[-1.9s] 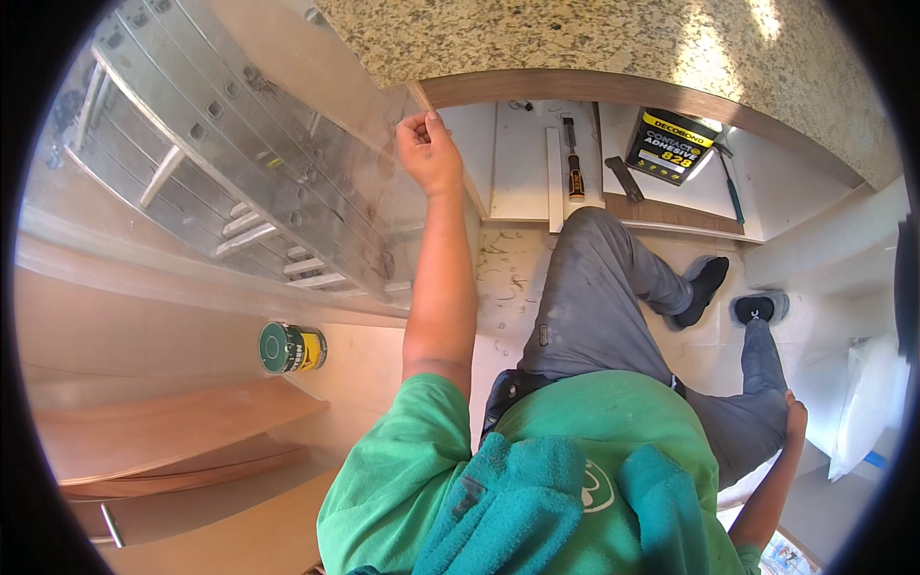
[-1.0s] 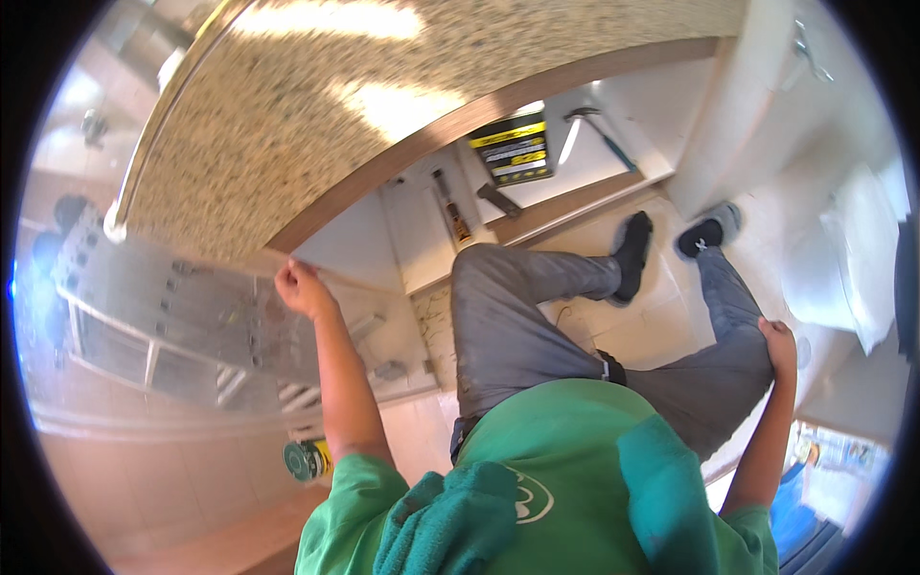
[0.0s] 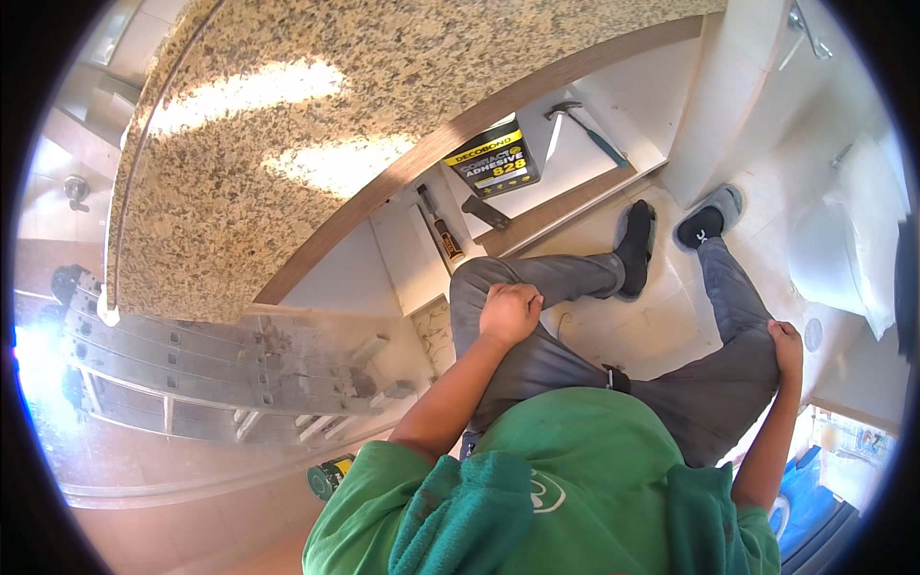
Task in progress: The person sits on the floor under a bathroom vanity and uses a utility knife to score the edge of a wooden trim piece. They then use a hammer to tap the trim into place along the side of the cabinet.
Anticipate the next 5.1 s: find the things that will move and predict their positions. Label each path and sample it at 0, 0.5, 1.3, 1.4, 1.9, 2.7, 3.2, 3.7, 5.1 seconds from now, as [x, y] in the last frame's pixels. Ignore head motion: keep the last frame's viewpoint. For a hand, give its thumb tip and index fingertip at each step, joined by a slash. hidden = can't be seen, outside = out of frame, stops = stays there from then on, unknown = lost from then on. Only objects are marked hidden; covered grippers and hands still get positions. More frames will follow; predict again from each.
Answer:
chisel with yellow and black handle: [440, 226] [440, 226] [440, 224] [443, 226] [442, 225] [595, 279] [668, 358] [631, 358] [611, 301]
small black chisel tip cap: [423, 190] [423, 190] [426, 200] [427, 201] [429, 206] [585, 164] [630, 177] hidden hidden
left hand: [539, 300]/[536, 298] [538, 296]/[533, 299] [459, 240]/[449, 242] [466, 244]/[453, 247] [468, 240]/[458, 249] [594, 365]/[597, 357] [594, 295]/[647, 266] [571, 278]/[595, 264] [461, 256]/[455, 247]
right hand: [772, 322]/[772, 327] [775, 320]/[776, 324] [777, 317]/[776, 323] [777, 318]/[777, 323] [774, 314]/[776, 321] [588, 317]/[589, 292] [662, 381]/[643, 371] [642, 386]/[628, 382] [621, 323]/[630, 330]

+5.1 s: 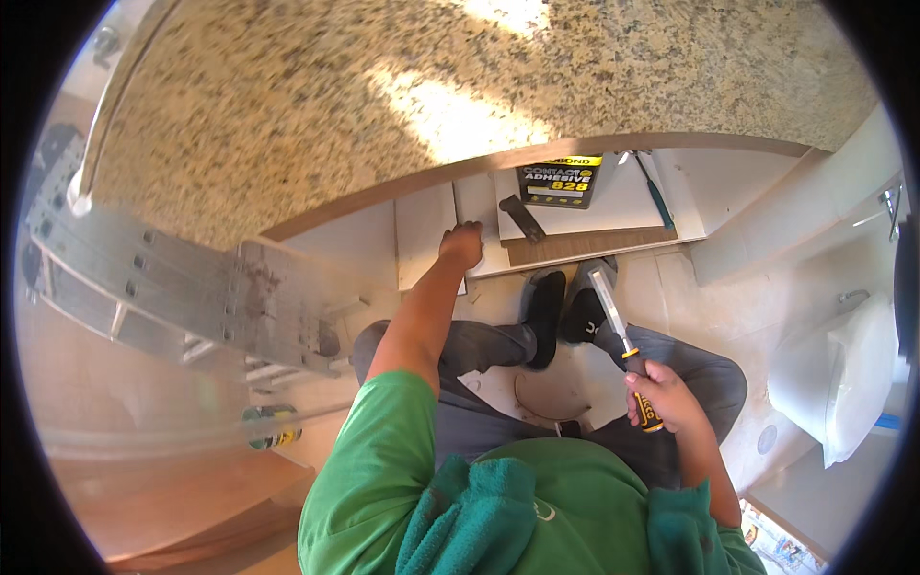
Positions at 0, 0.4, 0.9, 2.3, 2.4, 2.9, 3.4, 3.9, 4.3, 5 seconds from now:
chisel with yellow and black handle: [632, 356] [602, 329] [573, 344] [471, 319] [449, 325] [358, 307] [357, 269] [362, 263] [365, 260] [370, 258]
claw hammer with blue handle: [651, 185] [651, 185] [651, 185] [681, 298] [668, 332] [604, 375] stops
left hand: [480, 246]/[477, 234] [504, 263]/[499, 217] [564, 357]/[574, 338] [497, 342]/[487, 328] [473, 340]/[459, 326] [385, 314]/[360, 303] [385, 276]/[363, 267] [387, 264]/[364, 254] [392, 261]/[367, 252] unknown
right hand: [631, 378]/[634, 386] [600, 355]/[603, 358] [586, 332]/[592, 347] [677, 315]/[678, 321] [664, 337]/[664, 343] [603, 374]/[610, 381] stops

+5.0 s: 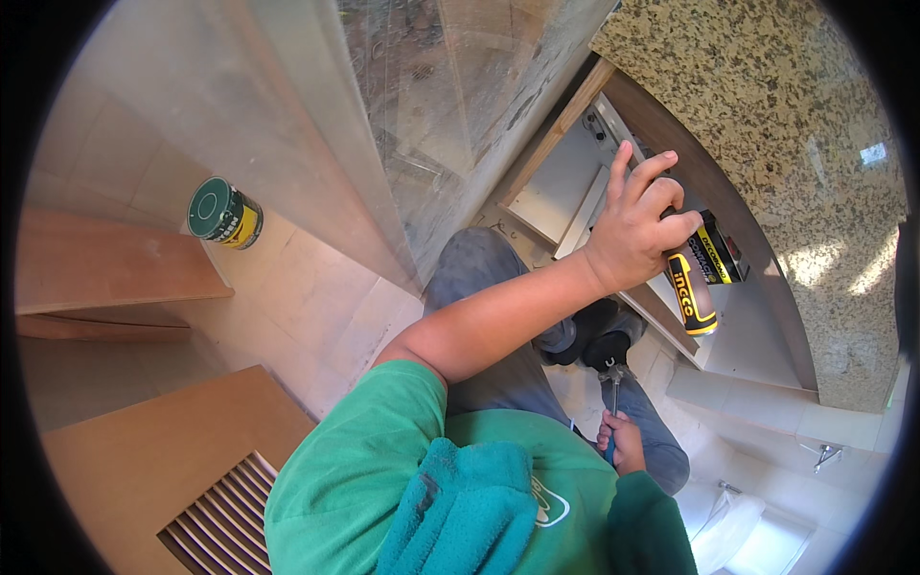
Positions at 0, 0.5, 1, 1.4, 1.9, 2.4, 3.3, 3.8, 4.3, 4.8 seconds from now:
chisel with yellow and black handle: [660, 220] [659, 221] [658, 218] [657, 218] [655, 220] [650, 224] [646, 223] [644, 223] [643, 225] [625, 231]
claw hammer with blue handle: [615, 410] [614, 411] [614, 410] [614, 410] [615, 410] [615, 411] [616, 411] [615, 410] [646, 399] [675, 418]
right hand: [605, 411]/[608, 419] [604, 411]/[608, 421] [604, 411]/[607, 420] [604, 412]/[608, 421] [604, 412]/[609, 420] [605, 412]/[609, 420] [605, 411]/[607, 419] [604, 411]/[607, 419] [640, 397]/[632, 416] [663, 425]/[647, 421]

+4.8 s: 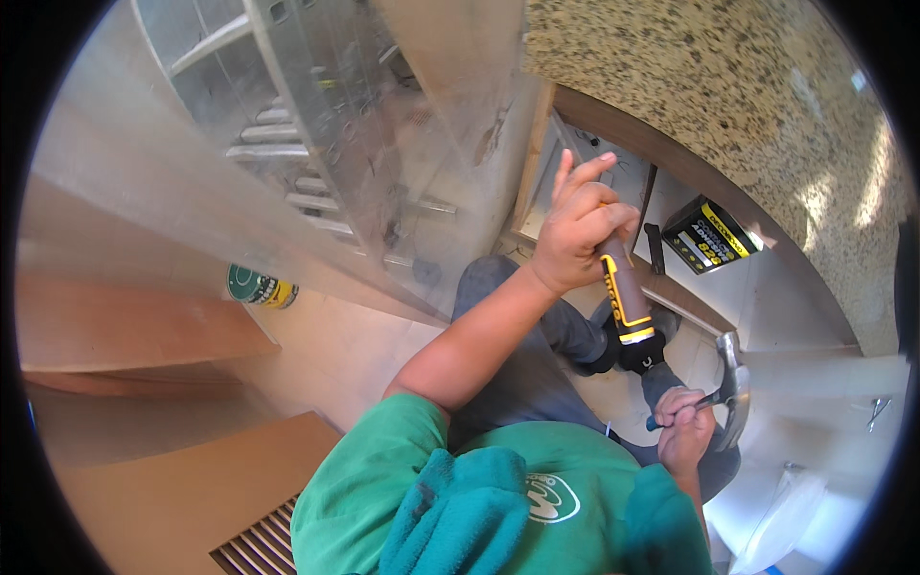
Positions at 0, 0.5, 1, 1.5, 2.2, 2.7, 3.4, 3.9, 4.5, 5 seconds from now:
chisel with yellow and black handle: [604, 230] [574, 233] [571, 234] [572, 237] [574, 241] [601, 234] [623, 224] [634, 234] [633, 214] [636, 206]
claw hammer with blue handle: [699, 404] [615, 426] [594, 418] [594, 412] [619, 423] [681, 353] [697, 325] [705, 336] [706, 316] [709, 308]
left hand: [629, 224]/[633, 218] [610, 220]/[608, 215] [613, 221]/[602, 213] unknown
right hand: [685, 413]/[672, 411] [602, 427]/[617, 415] [588, 425]/[606, 408] [589, 419]/[606, 406] [605, 428]/[622, 415] [664, 344]/[645, 315] [669, 317]/[677, 278] [689, 327]/[690, 291] [690, 303]/[691, 268] [695, 295]/[694, 262]

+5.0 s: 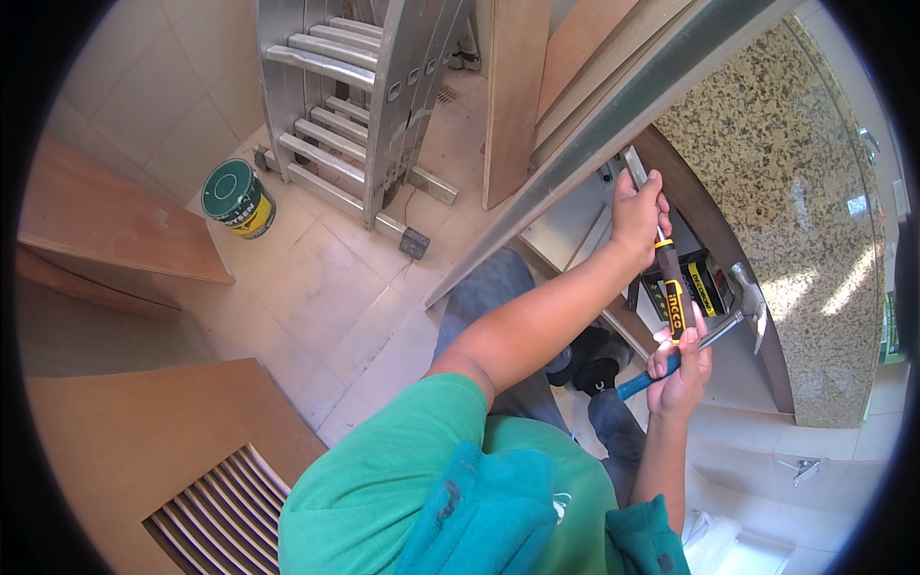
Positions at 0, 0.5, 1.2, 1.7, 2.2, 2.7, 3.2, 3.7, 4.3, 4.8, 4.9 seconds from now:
chisel with yellow and black handle: [664, 246] [661, 246] [660, 246] [652, 245] [642, 241] [630, 238] [601, 223] [592, 219] [589, 222] [582, 218] [585, 216]
claw hammer with blue handle: [700, 344] [696, 343] [693, 345] [683, 349] [670, 353] [654, 348] [589, 323] [564, 305] [564, 315] [607, 394] [594, 402]
left hand: [654, 171]/[651, 182] [652, 169]/[649, 182] [652, 169]/[649, 182] [649, 168]/[643, 181] [658, 181]/[641, 179] [650, 181]/[637, 174] [627, 169]/[631, 165] [613, 163]/[636, 170] [612, 165]/[634, 169] [626, 168]/[634, 168] [630, 167]/[628, 164]
right hand: [695, 329]/[693, 304] [685, 329]/[687, 303] [683, 329]/[685, 304] [667, 332]/[672, 308] [644, 340]/[659, 310] [618, 341]/[635, 299] [547, 336]/[580, 286] [526, 335]/[562, 268] [537, 336]/[581, 272] [590, 399]/[604, 389] [583, 411]/[602, 396]

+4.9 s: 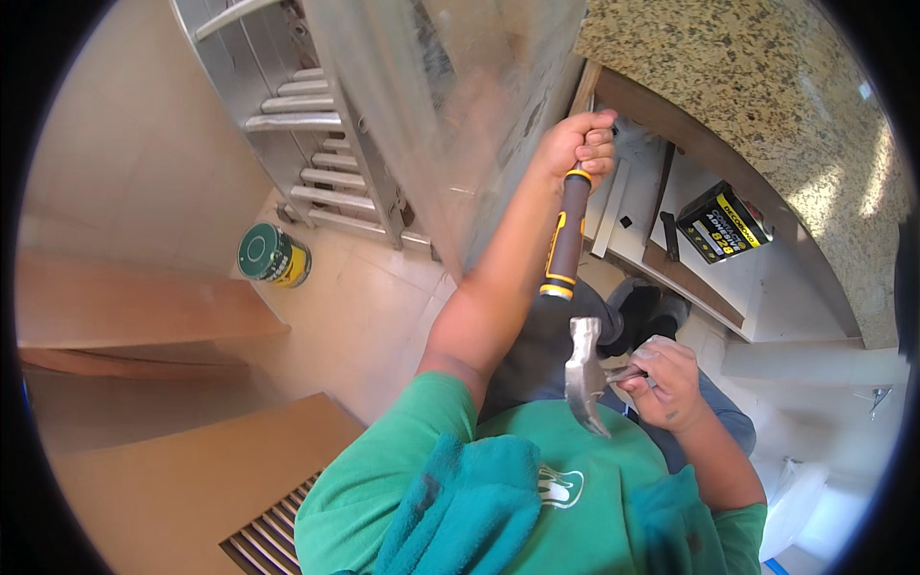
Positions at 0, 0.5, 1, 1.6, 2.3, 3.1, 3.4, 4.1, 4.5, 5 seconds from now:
claw hammer with blue handle: [624, 374] [599, 356] [608, 358] [608, 387] [591, 400] [610, 381] [615, 366] [616, 366] [609, 394] [653, 381]
right hand: [613, 385]/[632, 366] [593, 377]/[615, 362] [598, 375]/[620, 363] [600, 392]/[624, 374] [585, 410]/[608, 394] [596, 400]/[619, 385] [599, 395]/[622, 381] [609, 380]/[627, 374] [605, 391]/[624, 386] [643, 386]/[657, 384]

